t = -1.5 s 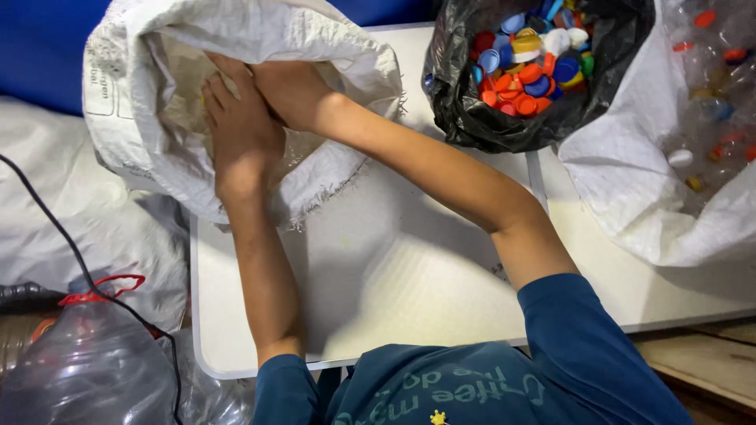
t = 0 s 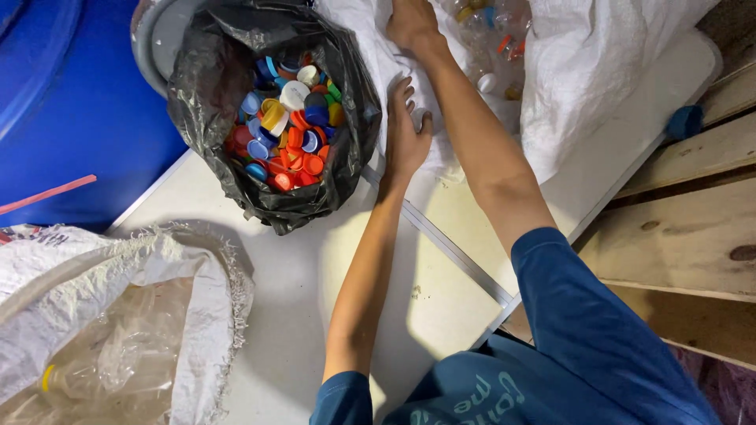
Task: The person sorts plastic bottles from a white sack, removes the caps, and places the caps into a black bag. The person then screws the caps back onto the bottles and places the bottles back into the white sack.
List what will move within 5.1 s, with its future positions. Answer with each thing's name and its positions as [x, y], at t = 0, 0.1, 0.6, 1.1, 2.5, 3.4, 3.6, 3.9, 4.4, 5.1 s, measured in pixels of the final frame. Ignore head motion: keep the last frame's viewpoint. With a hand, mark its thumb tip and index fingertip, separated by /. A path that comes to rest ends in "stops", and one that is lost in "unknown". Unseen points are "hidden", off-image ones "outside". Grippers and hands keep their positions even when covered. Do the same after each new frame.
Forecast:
clear crumpled plastic bottle: hidden hidden [430, 106] [406, 116] [225, 338] [211, 359] [222, 359] [216, 360] [270, 304] [276, 335]
orange-red bottle cap: hidden hidden [417, 89] [364, 92] hidden [192, 316] [216, 319] [214, 303] [265, 250] [241, 207]
left hand: [425, 116]/[408, 78] [424, 117]/[406, 79] [447, 118]/[398, 72] [396, 95]/[390, 78] [253, 288]/[250, 254] [235, 326]/[249, 280] [252, 320]/[252, 280] [251, 318]/[228, 277] [286, 286]/[274, 256] [278, 262]/[259, 233]
right hand: [397, 17]/[395, 7] [396, 22]/[391, 4] [427, 52]/[423, 47] [418, 75]/[406, 73] [213, 260]/[256, 227] [210, 328]/[176, 305] [246, 318]/[187, 322] [245, 304]/[190, 305] [271, 253]/[260, 244] [253, 222]/[239, 199]

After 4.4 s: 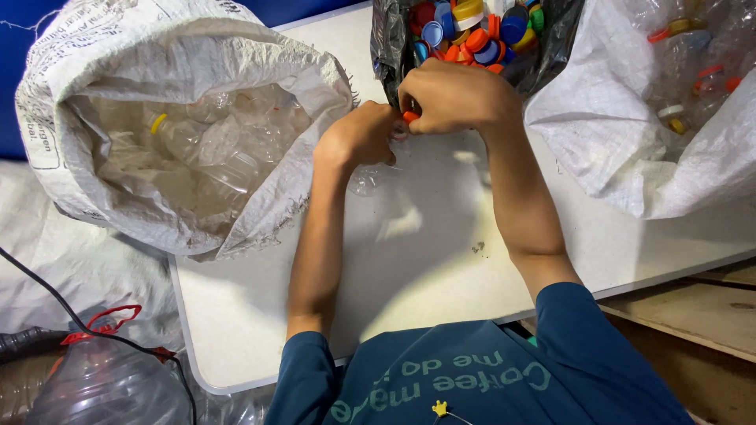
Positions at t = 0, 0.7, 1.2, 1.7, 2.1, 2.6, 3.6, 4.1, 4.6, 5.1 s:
clear crumpled plastic bottle: [373, 169] [379, 189] [379, 189] [379, 189] [426, 263] [418, 166] [416, 125] [418, 112] [413, 64] [424, 69]
orange-red bottle cap: [410, 117] [447, 54] [462, 60] [460, 62] hidden hidden hidden hidden hidden hidden
left hand: [390, 166]/[397, 135] [427, 129]/[431, 92] [446, 87]/[449, 61] [461, 120]/[449, 109] [453, 289]/[464, 267] [446, 186]/[468, 148] [384, 129]/[370, 90] [363, 93]/[349, 102] [383, 48]/[364, 28] [381, 48]/[394, 86]
right hand: [416, 122]/[408, 111] [446, 73]/[449, 46] [468, 66]/[462, 45] [479, 53]/[463, 34] [479, 50]/[469, 34] [454, 57]/[451, 34] [415, 122]/[400, 119] [444, 21]/[393, 82] outside [416, 40]/[426, 34]

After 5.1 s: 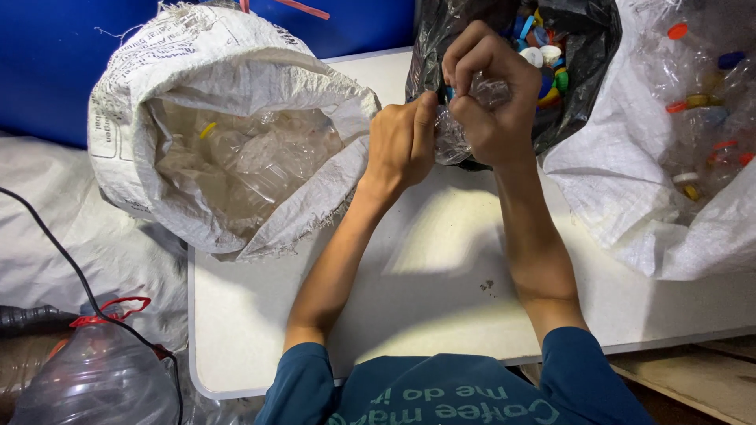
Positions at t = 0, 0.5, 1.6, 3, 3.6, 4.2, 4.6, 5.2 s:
clear crumpled plastic bottle: [464, 118] [474, 118] [489, 109] [454, 101] [449, 116] [462, 71] [456, 87] [462, 90]
left hand: [427, 96]/[431, 128] [440, 100]/[433, 135] [471, 158]/[468, 89] [453, 144]/[457, 97] [402, 137]/[439, 135] [425, 82]/[440, 76] [415, 82]/[454, 102] [438, 93]/[444, 69]
right hand: [461, 94]/[472, 90] [468, 92]/[481, 91] [484, 56]/[490, 67] [449, 95]/[484, 62] [496, 94]/[479, 67] [505, 22]/[497, 22] [506, 49]/[485, 17] [459, 55]/[461, 36]

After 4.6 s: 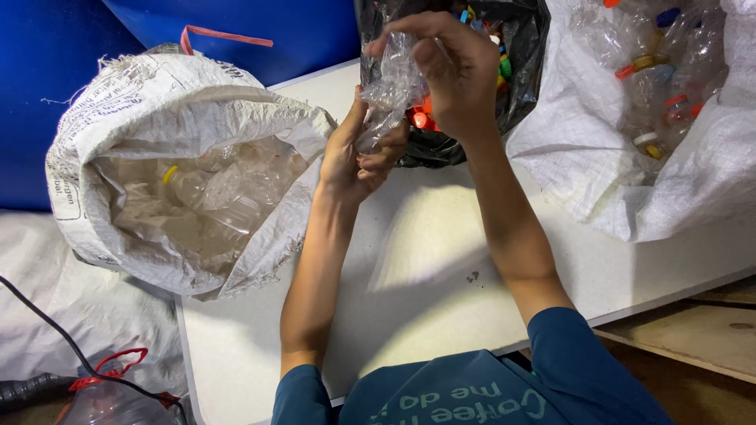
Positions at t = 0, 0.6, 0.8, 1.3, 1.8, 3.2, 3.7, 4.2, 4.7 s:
clear crumpled plastic bottle: [392, 89] [398, 91] [402, 86] [386, 96] [404, 106] [467, 63] [376, 108] [396, 102] [410, 132]
left hand: [354, 91]/[396, 103] [377, 98]/[381, 72] [406, 133]/[369, 66] [406, 118]/[390, 94] [435, 133]/[415, 110] [460, 141]/[428, 88] [364, 125]/[351, 96] [416, 143]/[391, 103] [418, 167]/[418, 146]
right hand: [418, 49]/[395, 20] [374, 62]/[377, 42] [396, 37]/[393, 30] [358, 77]/[362, 62] [391, 110]/[377, 80] [463, 19]/[481, 7] [375, 80]/[372, 72] [379, 76]/[373, 59] [391, 94]/[390, 98]

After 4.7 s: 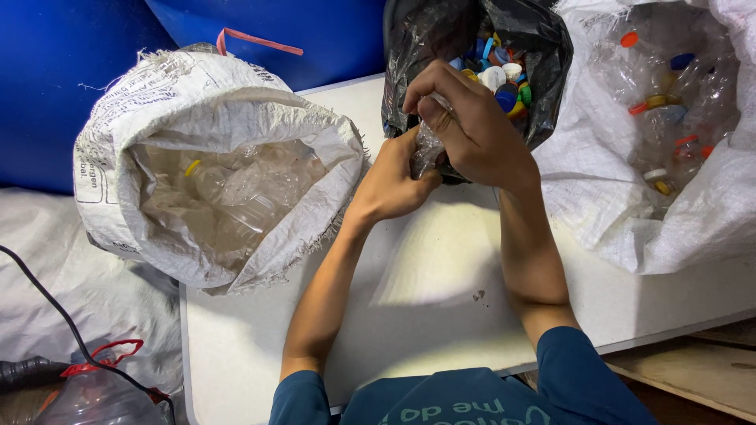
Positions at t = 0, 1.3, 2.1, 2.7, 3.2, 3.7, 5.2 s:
clear crumpled plastic bottle: [430, 139] [424, 140] [419, 108] [414, 173] [419, 166] [413, 172] hidden
left hand: [434, 174]/[435, 154] [423, 190]/[427, 179] [428, 148]/[419, 130] [409, 205]/[412, 192] [434, 204]/[431, 201] [422, 217]/[416, 212] [231, 186]/[203, 151]
right hand: [417, 101]/[414, 105] [432, 131]/[418, 85] [401, 108]/[411, 96] [392, 179]/[411, 165] [374, 166]/[414, 157] [378, 176]/[403, 169] [239, 193]/[228, 173]

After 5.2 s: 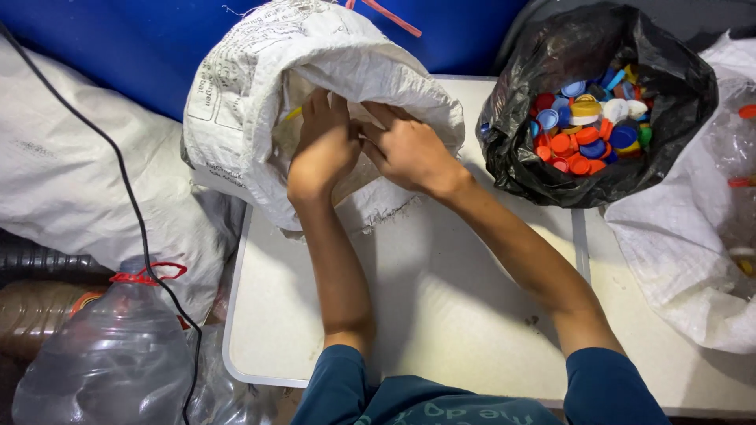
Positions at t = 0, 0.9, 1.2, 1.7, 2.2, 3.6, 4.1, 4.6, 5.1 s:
small clear plastic bottle: hidden hidden hidden [738, 211] outside [706, 205] [651, 246] [647, 220] [545, 197]
red bottle cap: hidden hidden hidden hidden hidden hidden hidden [718, 202] [593, 195]
left hand: [355, 132]/[344, 90] [696, 281]/[730, 263] [667, 276]/[698, 259] [682, 260]/[725, 228] outside [738, 229]/[755, 174] [715, 257]/[715, 220] [693, 238]/[712, 177] [570, 218]/[579, 175]
right hand: [364, 141]/[359, 119] outside [740, 197]/outside [722, 206]/[745, 201] outside [754, 172]/[724, 190] [746, 216]/[744, 239] [698, 215]/[719, 187] [588, 209]/[596, 183]

